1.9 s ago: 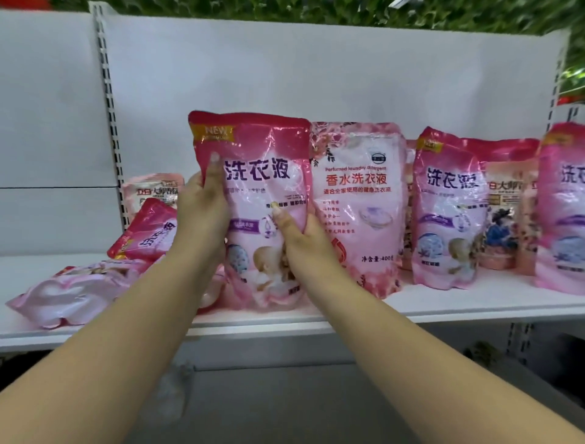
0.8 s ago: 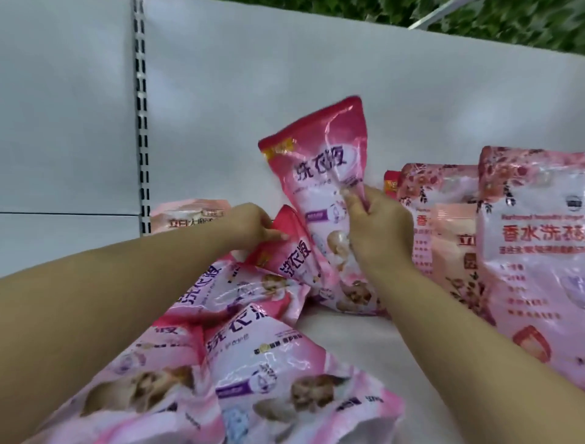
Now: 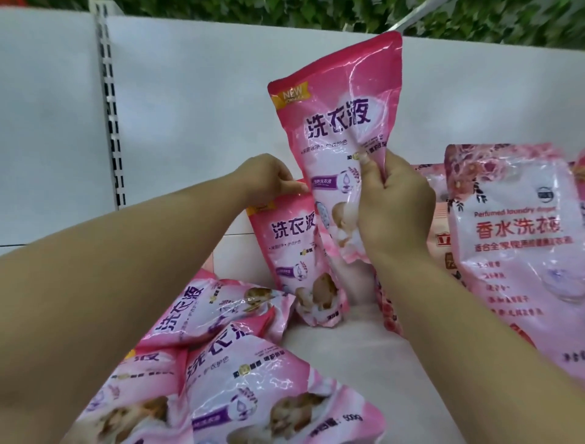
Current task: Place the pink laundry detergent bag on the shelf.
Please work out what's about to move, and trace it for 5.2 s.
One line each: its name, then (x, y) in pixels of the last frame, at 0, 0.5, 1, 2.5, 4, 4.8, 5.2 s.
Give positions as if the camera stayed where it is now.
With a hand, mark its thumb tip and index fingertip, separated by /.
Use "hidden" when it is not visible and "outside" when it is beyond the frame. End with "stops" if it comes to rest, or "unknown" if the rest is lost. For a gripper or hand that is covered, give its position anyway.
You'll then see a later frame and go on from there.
pink laundry detergent bag: (343, 151) (347, 130) (341, 101) (331, 142) (341, 270) (359, 300) (359, 300)
pink laundry detergent bag: (300, 252) (306, 255) (322, 278) (325, 300) hidden hidden hidden
pink laundry detergent bag: (270, 394) (270, 394) (270, 394) (270, 394) (270, 394) (281, 376) (278, 303)
left hand: (307, 184)/(294, 192) (291, 230)/(277, 251) (319, 260)/(306, 267) (291, 237)/(290, 250) (327, 290)/(302, 275) unknown
right hand: (371, 148)/(361, 160) (375, 129)/(357, 142) (373, 99)/(373, 142) (354, 148)/(341, 181) (348, 214)/(381, 209) (235, 366)/(281, 369) (267, 278)/(277, 287)

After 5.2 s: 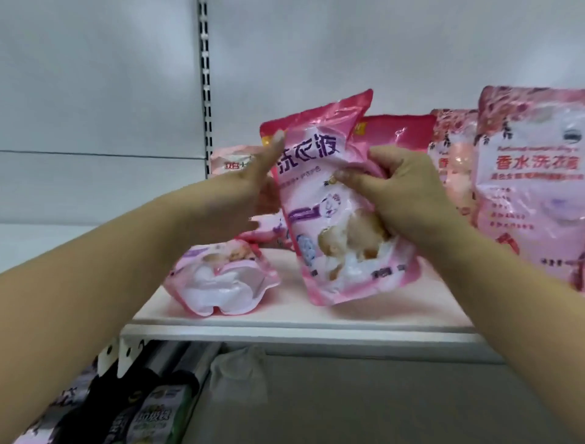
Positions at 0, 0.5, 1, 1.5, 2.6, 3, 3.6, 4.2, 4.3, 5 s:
pink laundry detergent bag: (334, 201) (322, 198) (324, 196) (311, 194) (329, 185) (382, 192) (398, 188) (408, 214) stops
pink laundry detergent bag: (219, 275) (219, 275) (219, 275) (219, 275) (219, 275) (219, 275) (219, 275) (219, 275) (219, 275) (213, 384)
left hand: (297, 129)/(307, 201) (329, 109)/(309, 126) (319, 158)/(315, 151) (296, 154)/(291, 147) (335, 189)/(338, 183) (379, 223)/(376, 207) (388, 249)/(386, 237) (228, 203)/(213, 225) (224, 232)/(201, 260) outside/(178, 353)
right hand: (332, 175)/(341, 179) (366, 116)/(354, 151) (358, 123)/(364, 122) (361, 111)/(363, 120) (351, 157)/(337, 176) (405, 162)/(391, 173) (402, 204)/(397, 219) (292, 234)/(308, 257) (250, 232)/(269, 256) (222, 436)/(258, 339)

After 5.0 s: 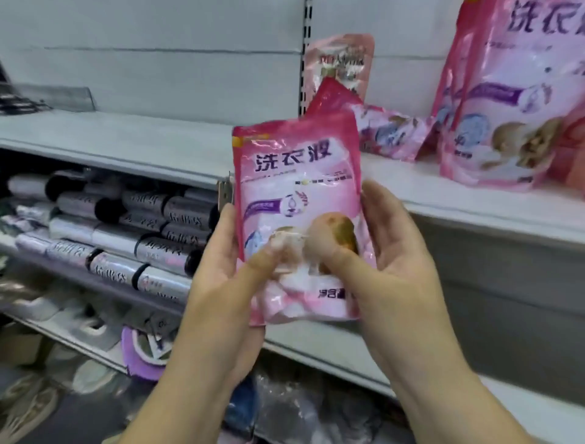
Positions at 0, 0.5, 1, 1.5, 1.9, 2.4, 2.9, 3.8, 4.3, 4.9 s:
pink laundry detergent bag: (300, 218) (317, 295) outside (573, 65) (571, 66) outside outside stops
pink laundry detergent bag: (370, 124) (370, 124) (370, 124) (370, 124) (370, 124) (370, 124) (370, 124) (351, 133) (358, 59) (348, 66)
left hand: (316, 258)/(275, 192) (323, 372)/(306, 315) outside (584, 163)/(524, 86) (565, 153)/(518, 90) (529, 144)/(512, 126) (309, 168)/(325, 160) (312, 155)/(323, 164) (335, 23)/(338, 77) (336, 27)/(350, 62)
right hand: (305, 247)/(342, 180) (328, 358)/(323, 309) outside outside/(580, 87) outside outside (354, 93)/(375, 79) (334, 127)/(375, 128) (358, 35)/(366, 63) (365, 30)/(375, 35)

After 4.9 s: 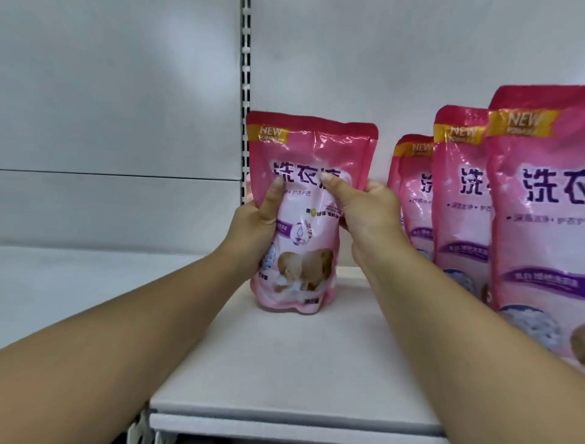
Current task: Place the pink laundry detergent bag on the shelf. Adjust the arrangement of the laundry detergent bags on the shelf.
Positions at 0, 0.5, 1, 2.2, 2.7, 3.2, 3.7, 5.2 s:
pink laundry detergent bag: (304, 212) (306, 217) (347, 215) (316, 212) (310, 214) (310, 209) stops
left hand: (287, 175)/(300, 199) (311, 223)/(317, 216) (258, 189)/(260, 203) (324, 246)/(324, 243) (322, 242)/(325, 228) (302, 258)/(281, 233) outside/(333, 406) outside
right hand: (316, 176)/(327, 182) (317, 171)/(305, 211) (365, 179)/(355, 210) (339, 173)/(334, 207) (322, 186)/(326, 198) (336, 197)/(336, 209) outside/(436, 388) outside

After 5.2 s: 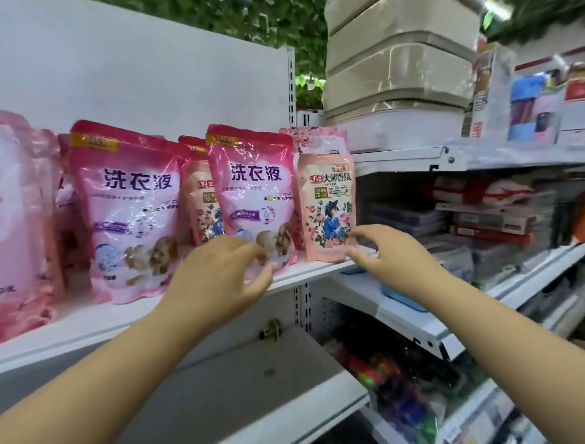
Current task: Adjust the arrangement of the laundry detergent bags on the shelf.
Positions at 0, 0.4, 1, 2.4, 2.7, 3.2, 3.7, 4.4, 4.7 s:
small peach detergent pouch: (327, 207) (327, 209) (326, 210) outside hidden hidden outside hidden hidden
pink laundry detergent bag: (256, 200) (252, 202) (226, 203) (233, 203) stops
left hand: (277, 258)/(263, 258) (273, 226)/(209, 189) (253, 234)/(196, 211) outside unknown
right hand: (340, 244)/(342, 226) (337, 214)/(356, 191) (328, 219)/(329, 226) (91, 347)/(88, 337) outside outside outside (119, 322)/(151, 287) (332, 222)/(335, 218)

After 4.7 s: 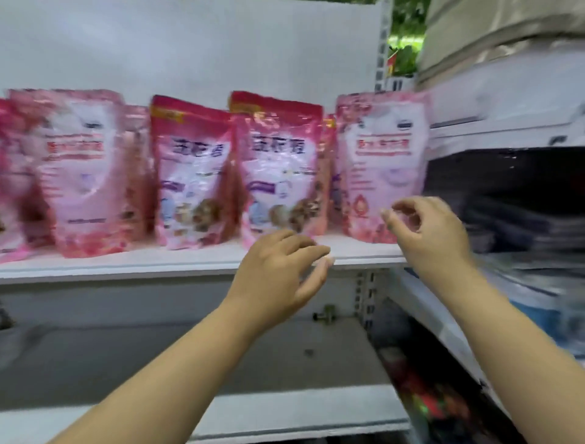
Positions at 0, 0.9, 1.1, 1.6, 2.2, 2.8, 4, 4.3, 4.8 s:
pale pink floral perfumed detergent bag: (381, 167) (376, 168) (357, 167) (332, 169) (334, 166) (337, 177) stops
small peach detergent pouch: hidden hidden (413, 168) (382, 182) (434, 174) (412, 213) outside outside outside
left hand: (326, 252)/(322, 252) (390, 186)/(356, 181) (370, 191)/(347, 180) (349, 188)/(319, 185) (354, 183)/(320, 179) (419, 223)/(375, 202) outside outside outside
right hand: (376, 206)/(388, 203) (391, 195)/(384, 202) (406, 185)/(387, 196) (381, 182)/(384, 188) (437, 173)/(429, 204) (406, 209)/(401, 213) outside outside (53, 270)/(71, 258)

